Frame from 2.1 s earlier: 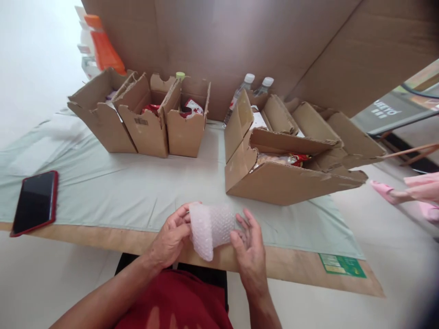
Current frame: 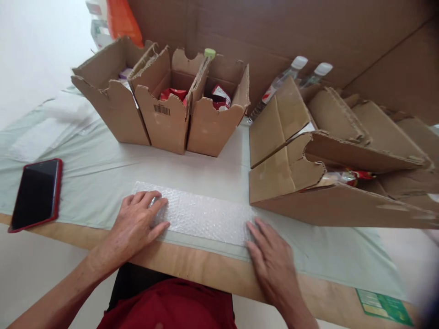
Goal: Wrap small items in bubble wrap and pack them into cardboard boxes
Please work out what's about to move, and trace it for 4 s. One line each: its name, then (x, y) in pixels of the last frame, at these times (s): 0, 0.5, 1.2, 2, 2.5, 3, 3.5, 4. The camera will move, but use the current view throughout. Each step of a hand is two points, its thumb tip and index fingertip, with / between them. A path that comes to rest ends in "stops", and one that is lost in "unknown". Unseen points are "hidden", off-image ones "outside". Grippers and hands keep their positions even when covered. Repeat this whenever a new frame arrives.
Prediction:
long bubble wrap strip: (195, 216) (194, 216) (202, 253) (205, 206) (200, 212) (196, 215) (202, 217) (202, 231)
left hand: (161, 216)/(166, 202) (137, 208)/(134, 208) (174, 214)/(203, 209) (186, 228)/(192, 202) (184, 249)/(196, 231) (186, 241)/(194, 227) (189, 220)/(193, 210) (185, 227)/(192, 215)
right hand: (249, 241)/(245, 224) (249, 223)/(247, 224) outside/(203, 284) (212, 255)/(202, 240) (211, 241)/(201, 238) (213, 244)/(202, 238) (214, 234)/(211, 223) (219, 241)/(214, 230)

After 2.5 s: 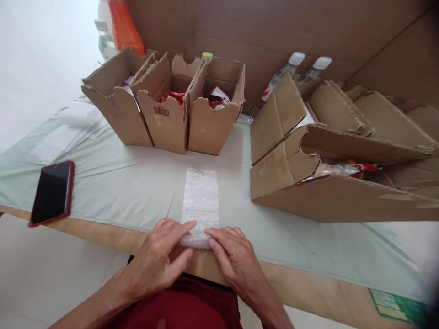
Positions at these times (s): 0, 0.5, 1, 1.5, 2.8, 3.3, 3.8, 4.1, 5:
cardboard box with rice cracker bag: (336, 179) (336, 179) (336, 179) (336, 179) (336, 179) (356, 198) (369, 187) (369, 187) (290, 190)
long bubble wrap strip: (200, 208) (197, 211) (202, 213) (203, 226) (343, 307) outside (420, 202) (420, 202) hidden
left hand: (185, 244)/(197, 225) (188, 236)/(194, 223) (191, 216)/(194, 207) (187, 222)/(193, 211) (250, 247)/(268, 209) (308, 207)/(338, 213) (306, 206)/(341, 170) (299, 205)/(276, 161) (237, 168)/(226, 139)
right hand: (211, 236)/(201, 233) (214, 239)/(203, 233) (215, 229)/(212, 219) (219, 236)/(214, 225) (377, 320)/(364, 305) outside outside (431, 235)/(416, 212) unknown

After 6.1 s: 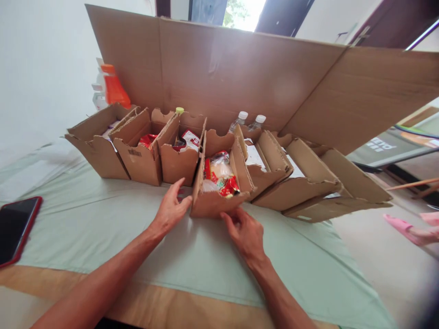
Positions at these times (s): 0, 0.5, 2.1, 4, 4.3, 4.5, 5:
cardboard box with rice cracker bag: (222, 178) (212, 144) stops
cardboard box with maroon and white pouch: (182, 149) (182, 149) (201, 246) (252, 196) stops
short bubble wrap strip: hidden hidden hidden (56, 148) (79, 212) (117, 279) (131, 262)
left hand: (191, 198)/(187, 182) (208, 204)/(193, 181) (121, 261)/(117, 232) (42, 139)/(47, 138) (49, 214)/(57, 208) (105, 241)/(111, 235) (125, 214)/(123, 211)
right hand: (223, 213)/(229, 221) (223, 200)/(218, 198) (255, 279)/(255, 263) unknown

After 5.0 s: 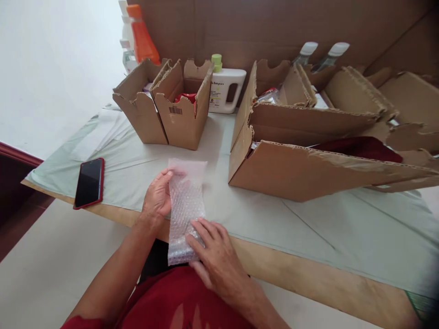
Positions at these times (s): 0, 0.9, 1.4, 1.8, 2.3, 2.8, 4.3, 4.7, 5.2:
cardboard box with maroon and white pouch: (319, 158) (319, 158) (319, 158) (319, 158) (319, 158) (319, 158) (319, 158) (316, 160) (227, 169)
short bubble wrap strip: (186, 210) (199, 191) (198, 194) (201, 195) (203, 201) (205, 223) (333, 147) (317, 162) (240, 177)
left hand: (175, 171)/(173, 170) (186, 214)/(192, 197) (190, 225)/(195, 205) (189, 210)/(195, 199) (190, 205)/(195, 194) (203, 221)/(194, 195) (257, 165)/(271, 119) (276, 176)/(249, 147) (192, 202)/(173, 173)
right hand: (195, 254)/(187, 238) (212, 213)/(206, 203) (212, 218)/(201, 218) (213, 223)/(205, 215) (210, 225)/(204, 212) (221, 235)/(221, 213) outside (343, 192)/(334, 186) (269, 177)/(267, 156)

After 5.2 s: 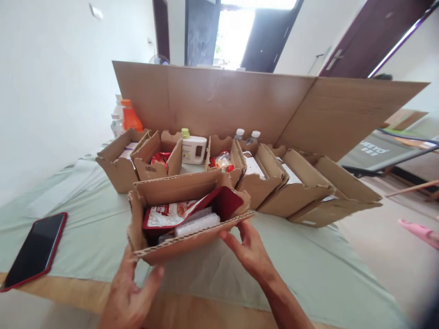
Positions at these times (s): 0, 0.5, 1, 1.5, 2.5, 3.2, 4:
cardboard box with maroon and white pouch: (187, 219) (171, 210) (175, 203) (189, 169) (190, 158) stops
short bubble wrap strip: (198, 225) (191, 209) (192, 200) (200, 163) (200, 158) stops
cardboard box with red snack bag: (158, 157) (158, 157) (158, 157) (158, 157) (156, 163) (181, 261) (227, 207)
left hand: (156, 255)/(140, 224) (183, 296)/(150, 253) (174, 286)/(165, 251) (194, 221)/(191, 192) (119, 258)/(121, 240) (131, 282)/(132, 251) (187, 234)/(186, 212)
right hand: (217, 224)/(218, 204) (203, 199)/(208, 177) (202, 200)/(201, 181) (204, 209)/(201, 198) (158, 174)/(154, 177) (227, 303)/(233, 253) (304, 222)/(301, 212)

